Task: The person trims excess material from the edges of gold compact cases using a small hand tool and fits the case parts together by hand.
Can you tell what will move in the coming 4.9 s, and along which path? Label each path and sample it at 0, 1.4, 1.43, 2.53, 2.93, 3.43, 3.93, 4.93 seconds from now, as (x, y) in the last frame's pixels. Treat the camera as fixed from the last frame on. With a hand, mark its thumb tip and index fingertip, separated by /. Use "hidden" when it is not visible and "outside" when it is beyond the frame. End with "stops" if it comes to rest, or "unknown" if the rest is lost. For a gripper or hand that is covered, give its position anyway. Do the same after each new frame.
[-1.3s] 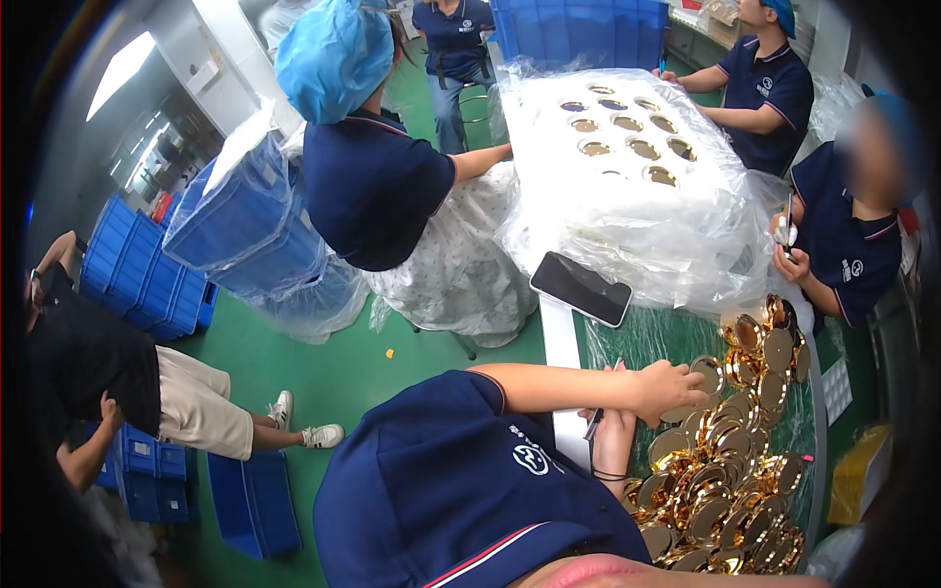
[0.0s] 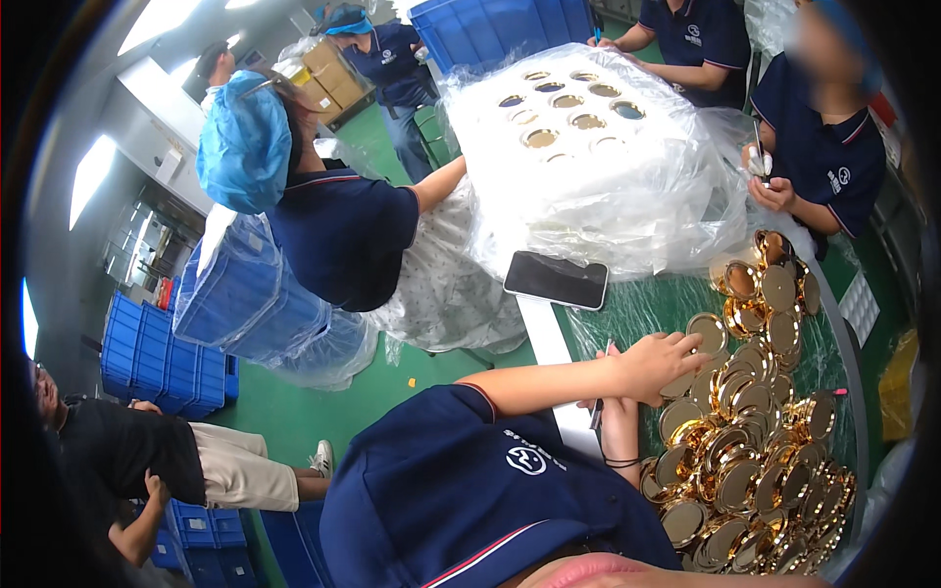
stack of gold compact lids: (676, 376) (676, 374) (676, 374) (666, 355) (667, 360) (664, 357) (664, 357) (687, 367)
left hand: (654, 398)/(707, 356) (657, 401)/(689, 356) (659, 401)/(689, 355) (663, 325)/(696, 337) (669, 342)/(693, 337) (662, 327)/(692, 328) (660, 315)/(696, 338) (682, 389)/(711, 345)
right hand: (602, 379)/(607, 351) (601, 376)/(601, 356) (600, 377)/(597, 358) (601, 379)/(595, 370) (604, 378)/(604, 361) (603, 381)/(604, 365) (601, 382)/(604, 364) (598, 378)/(588, 371)

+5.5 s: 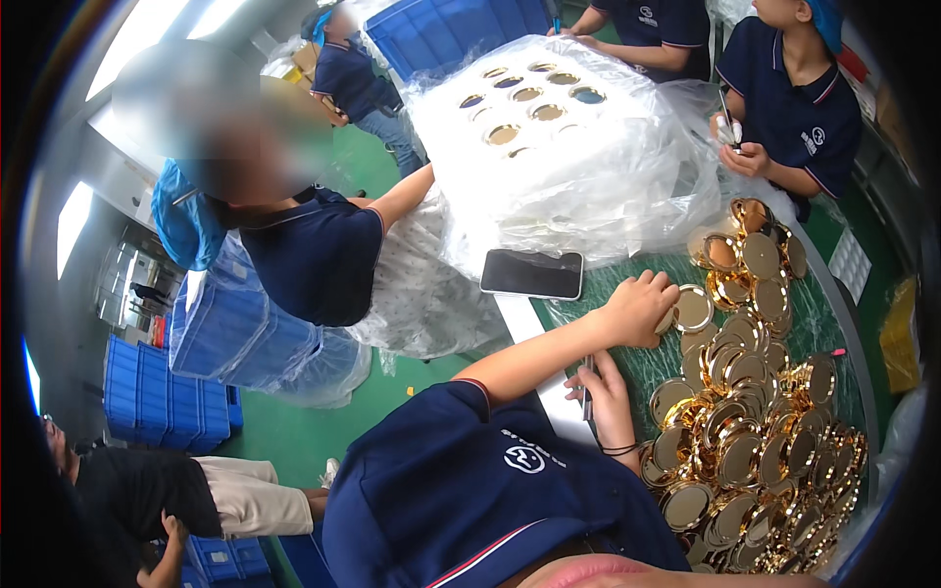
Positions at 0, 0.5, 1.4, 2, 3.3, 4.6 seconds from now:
stack of gold compact lids: (662, 318) (653, 294) (660, 297) stops
left hand: (650, 333)/(670, 299) (646, 312)/(662, 278) (667, 316)/(676, 280) (671, 309)/(671, 280) stops

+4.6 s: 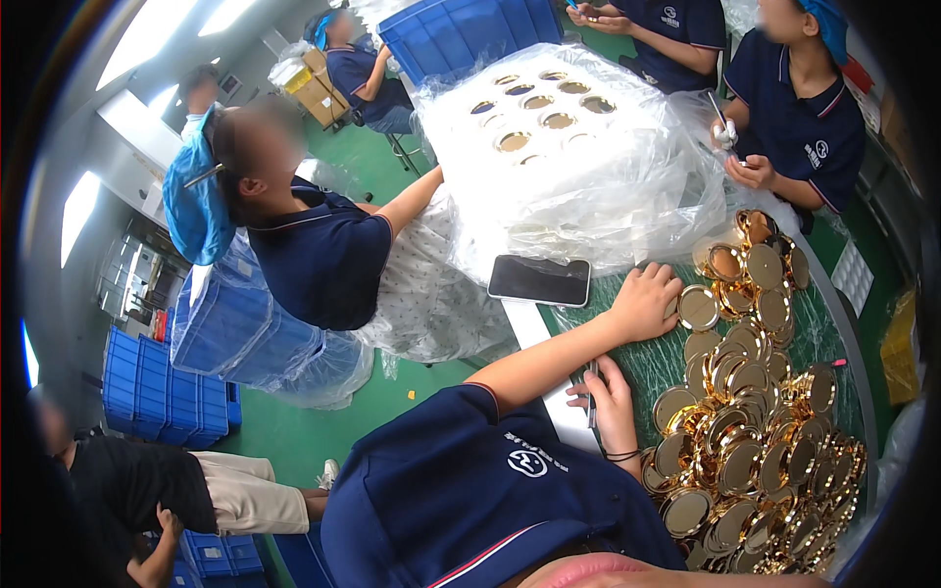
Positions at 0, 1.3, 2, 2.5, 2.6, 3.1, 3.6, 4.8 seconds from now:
left hand: (675, 317)/(674, 291) (676, 315)/(672, 288) (674, 321)/(674, 290) (671, 318)/(674, 291) (672, 319)/(674, 291) (669, 251)/(675, 226) (525, 139)/(530, 131) (529, 170)/(517, 154)

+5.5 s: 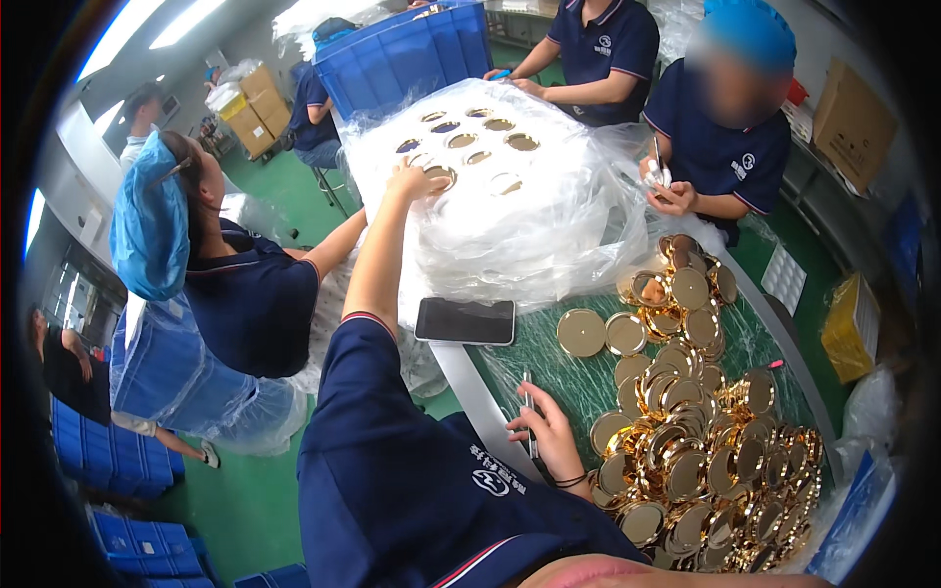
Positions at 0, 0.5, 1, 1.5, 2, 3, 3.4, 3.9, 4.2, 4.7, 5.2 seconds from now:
stack of gold compact cases: (438, 181) (434, 170) (500, 177) (493, 166) (470, 154) (487, 154) (511, 178) (543, 389) (533, 395) (529, 426) (520, 411)
slim metal trimming tool: (529, 416) (526, 416) (527, 417) (526, 416) (525, 419) (527, 416) (536, 397) (591, 404) (572, 408) (573, 423) (552, 436)
left hand: (447, 185)/(428, 165) (441, 178)/(423, 165) (511, 180)/(488, 167) (507, 178)/(484, 166) (483, 155)/(467, 147) (496, 159)/(474, 142) (526, 190)/(509, 155) (555, 398)/(555, 366) (541, 407)/(545, 373) (498, 451)/(554, 382) (481, 410)/(547, 375)
right hand: (526, 410)/(523, 387) (522, 413)/(521, 388) (521, 412)/(520, 387) (520, 413)/(518, 389) (521, 417)/(518, 394) (525, 414)/(523, 391) (532, 407)/(544, 376) (580, 403)/(574, 387) (551, 410)/(560, 391) (567, 425)/(552, 424) (561, 430)/(535, 430)

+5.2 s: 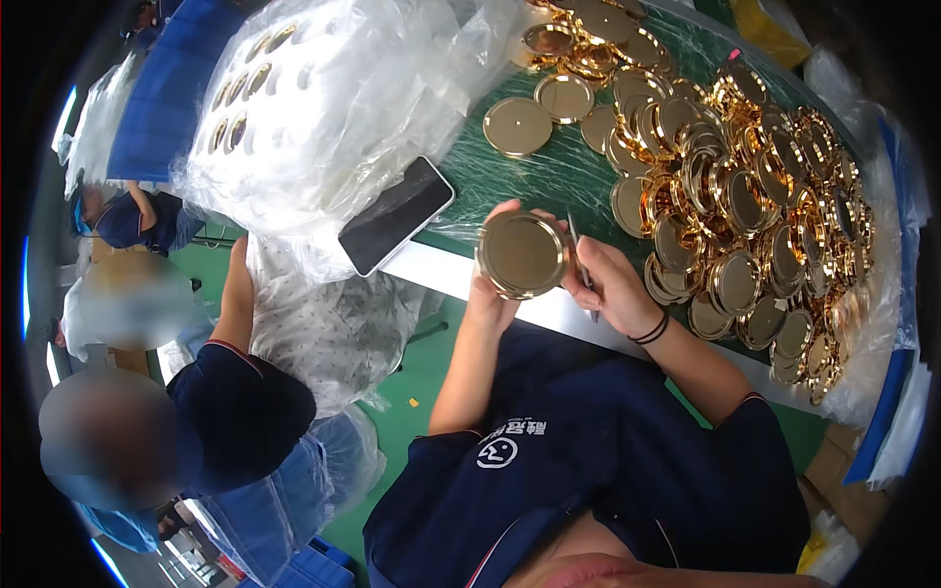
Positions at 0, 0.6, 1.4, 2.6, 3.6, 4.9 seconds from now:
stack of gold compact cases: (522, 254) (503, 247) (510, 241) (557, 258) (511, 241) (512, 249)
slim metal trimming tool: (578, 254) (582, 263) (571, 238) (595, 271) (566, 237) (548, 242)
left hand: (478, 290)/(517, 196) (442, 229)/(514, 199) (469, 214)/(509, 192) (576, 340)/(519, 185) (551, 281)/(513, 201) (551, 290)/(508, 210)
right hand: (582, 240)/(554, 262) (575, 248)/(548, 249) (576, 249)/(568, 226) (584, 247)/(583, 251) (570, 250)/(563, 229) (564, 260)/(551, 242)

